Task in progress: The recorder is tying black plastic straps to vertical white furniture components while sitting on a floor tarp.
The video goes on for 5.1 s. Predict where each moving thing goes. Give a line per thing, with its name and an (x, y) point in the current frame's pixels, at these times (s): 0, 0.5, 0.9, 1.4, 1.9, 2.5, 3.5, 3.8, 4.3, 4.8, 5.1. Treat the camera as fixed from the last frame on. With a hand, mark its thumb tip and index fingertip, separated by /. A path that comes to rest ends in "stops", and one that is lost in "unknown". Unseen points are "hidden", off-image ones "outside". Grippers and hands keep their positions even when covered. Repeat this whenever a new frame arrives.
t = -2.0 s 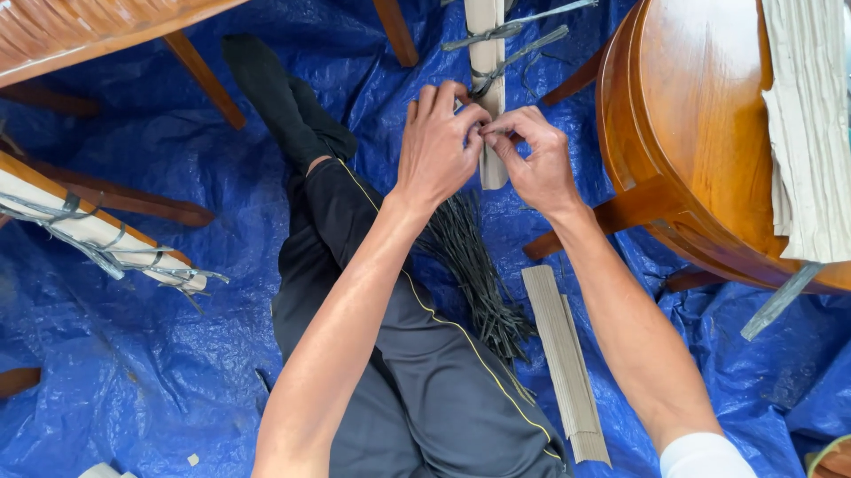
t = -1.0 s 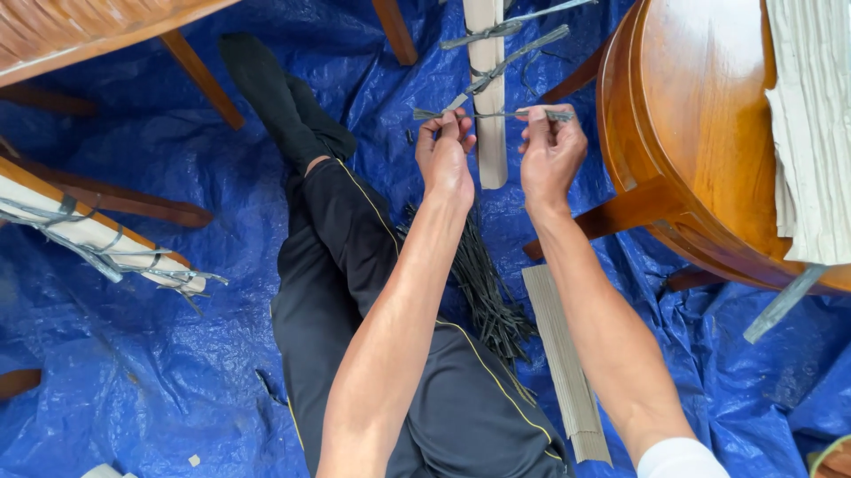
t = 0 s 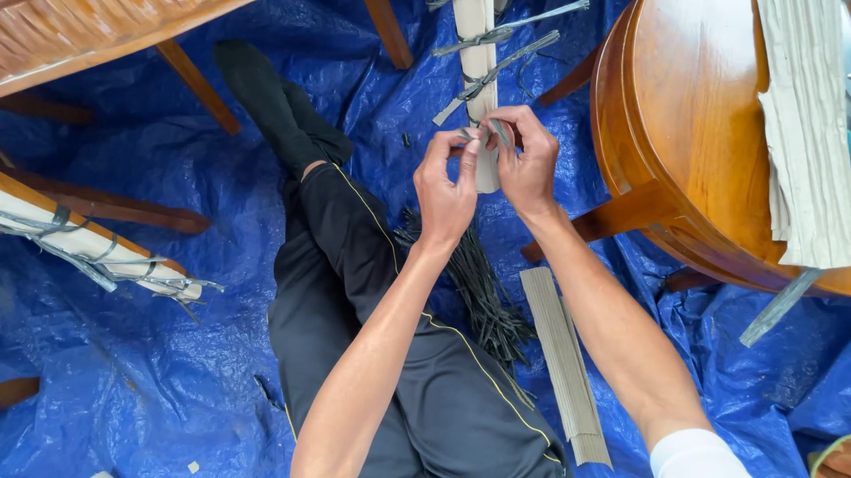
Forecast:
black plastic strap: (483, 129) (482, 117) (482, 115) (486, 120) (480, 116) (478, 112) (483, 117) (490, 117) stops
left hand: (475, 142)/(471, 139) (485, 126)/(483, 105) (475, 126)/(476, 112) (482, 125)/(479, 113) (464, 122)/(435, 105) (480, 131)/(473, 127) (462, 134)/(459, 130) (459, 129)/(455, 125) (449, 218)/(444, 205) (447, 262)/(448, 254) (453, 264)/(453, 256)
right hand: (492, 119)/(488, 117) (488, 117)/(490, 115) (485, 105)/(497, 108) (492, 123)/(491, 109) (490, 125)/(493, 123) (486, 112)/(490, 113) (498, 103)/(501, 95) (529, 90)/(531, 108) (500, 250)/(501, 247) (497, 281)/(498, 282) (500, 278)/(493, 277)

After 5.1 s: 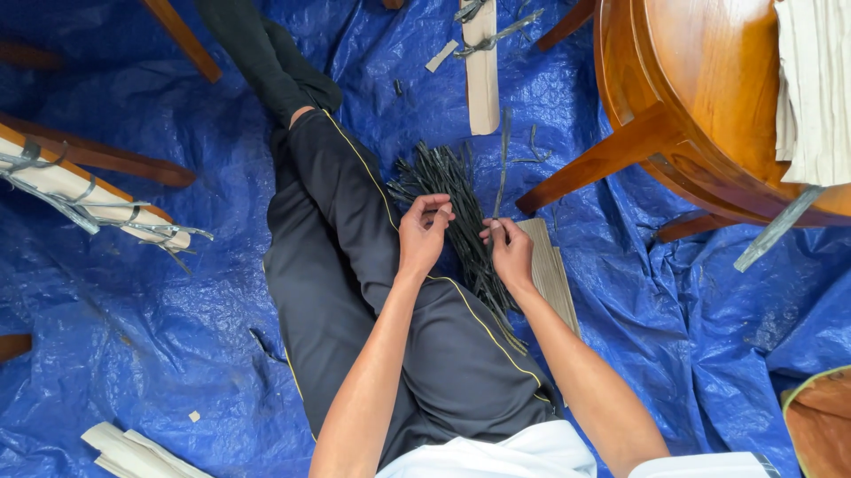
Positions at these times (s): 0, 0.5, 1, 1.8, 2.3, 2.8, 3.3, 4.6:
black plastic strap: (499, 199) (467, 220) (439, 208) (450, 208) (443, 211) (446, 206) (451, 206) (444, 205)
left hand: (447, 204)/(447, 197) (467, 208)/(464, 194) (440, 197)/(451, 191) (440, 203)/(438, 200) (433, 201)/(440, 196) (437, 204)/(440, 205) (448, 211)/(449, 210) (443, 208)/(434, 204)
right hand: (494, 221)/(486, 222) (471, 227)/(463, 228) (468, 235)/(464, 236) (459, 213)/(455, 222) (454, 218)/(453, 211) (452, 206)/(453, 200) (455, 196)/(451, 199) (448, 209)/(452, 208)

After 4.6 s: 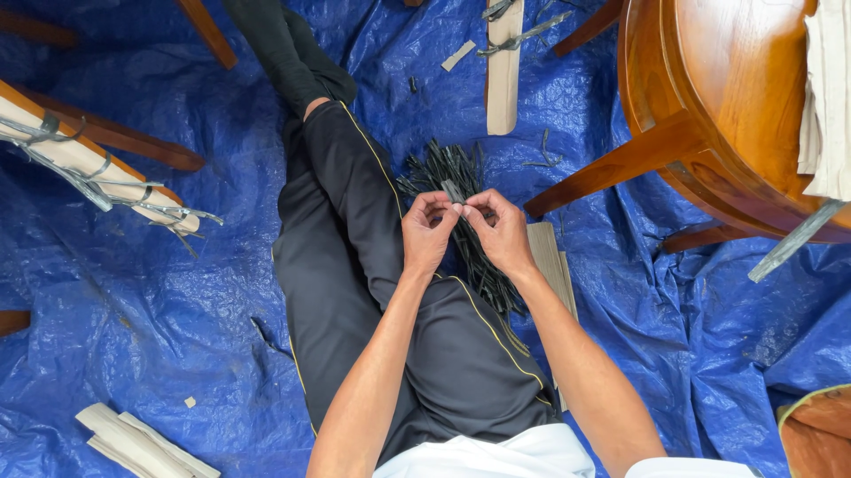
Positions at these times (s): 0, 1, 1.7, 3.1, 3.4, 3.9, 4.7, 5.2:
black plastic strap: (459, 203) (464, 208) (465, 209) (550, 54) (488, 65) (526, 76) (507, 82) (518, 85)
left hand: (458, 206)/(449, 202) (458, 208)/(457, 204) (459, 208)/(458, 207) (477, 85)/(490, 87) (490, 52)/(507, 67) (464, 73)/(474, 72) (489, 132)/(495, 110) (515, 94)/(514, 83)
right hand: (463, 208)/(467, 207) (468, 200)/(469, 201) (466, 201)/(466, 202) (560, 55)/(556, 48) (526, 69)/(518, 61) (543, 102)/(533, 88) (514, 88)/(514, 75) (508, 95)/(497, 79)

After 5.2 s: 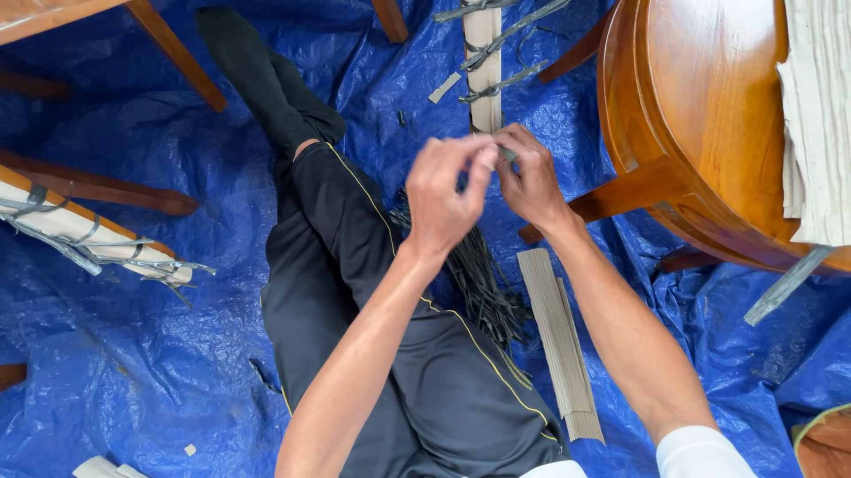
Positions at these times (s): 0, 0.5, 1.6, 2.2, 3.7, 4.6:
left hand: (493, 159)/(491, 151) (487, 133)/(479, 133) (443, 123)/(447, 130) (443, 118)/(444, 123) (488, 128)/(479, 139) (480, 137)/(478, 144)
right hand: (489, 151)/(477, 137) (507, 148)/(500, 133) (532, 131)/(519, 125) (542, 112)/(519, 128) (510, 138)/(500, 142) (494, 141)/(491, 148)

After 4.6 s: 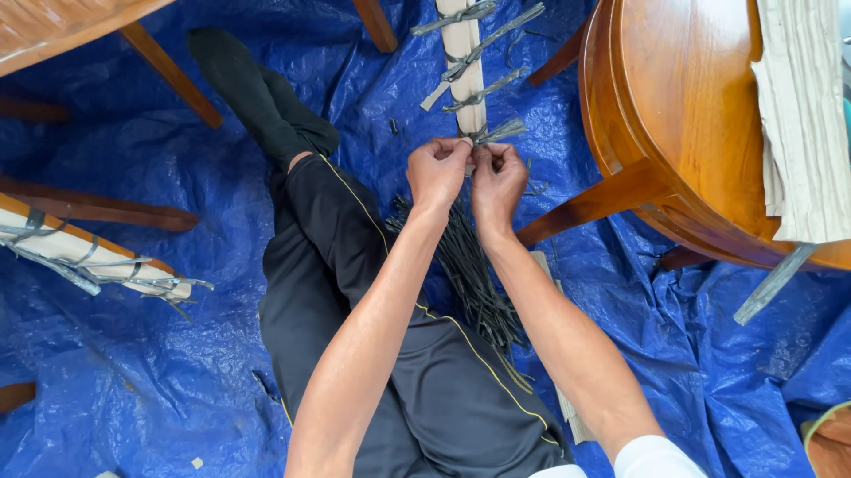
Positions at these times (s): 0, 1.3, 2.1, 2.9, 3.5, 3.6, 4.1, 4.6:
black plastic strap: hidden hidden (493, 273) (521, 143) (461, 137) (461, 138) (464, 153) (470, 163)
left hand: (466, 141)/(465, 148) (431, 171)/(422, 155) (442, 240)/(441, 232) (459, 147)/(459, 142) (449, 138)/(456, 135) (450, 141)/(454, 139) (461, 165)/(459, 155) (476, 183)/(475, 169)
right hand: (481, 144)/(478, 151) (499, 210)/(496, 210) (488, 268)/(489, 270) (510, 140)/(506, 136) (510, 151)/(516, 149) (506, 162)/(510, 160) (499, 165)/(491, 152) (482, 160)/(475, 146)

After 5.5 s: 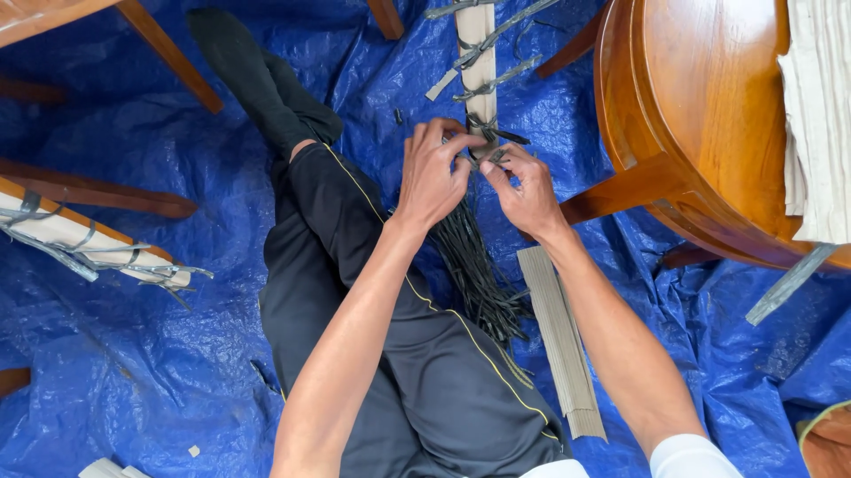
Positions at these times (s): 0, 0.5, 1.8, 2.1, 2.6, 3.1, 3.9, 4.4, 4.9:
left hand: (456, 159)/(478, 143) (438, 166)/(451, 142) (434, 140)/(448, 150) (437, 138)/(451, 146) (433, 137)/(447, 147) (480, 155)/(475, 158) (481, 157)/(486, 158) (482, 156)/(471, 153) (486, 157)/(483, 152)
right hand: (483, 164)/(484, 166) (489, 152)/(483, 154) (534, 151)/(525, 162) (535, 170)/(523, 189) (494, 159)/(505, 166) (509, 152)/(503, 161) (488, 167)/(481, 174) (495, 164)/(482, 166) (503, 147)/(488, 164)

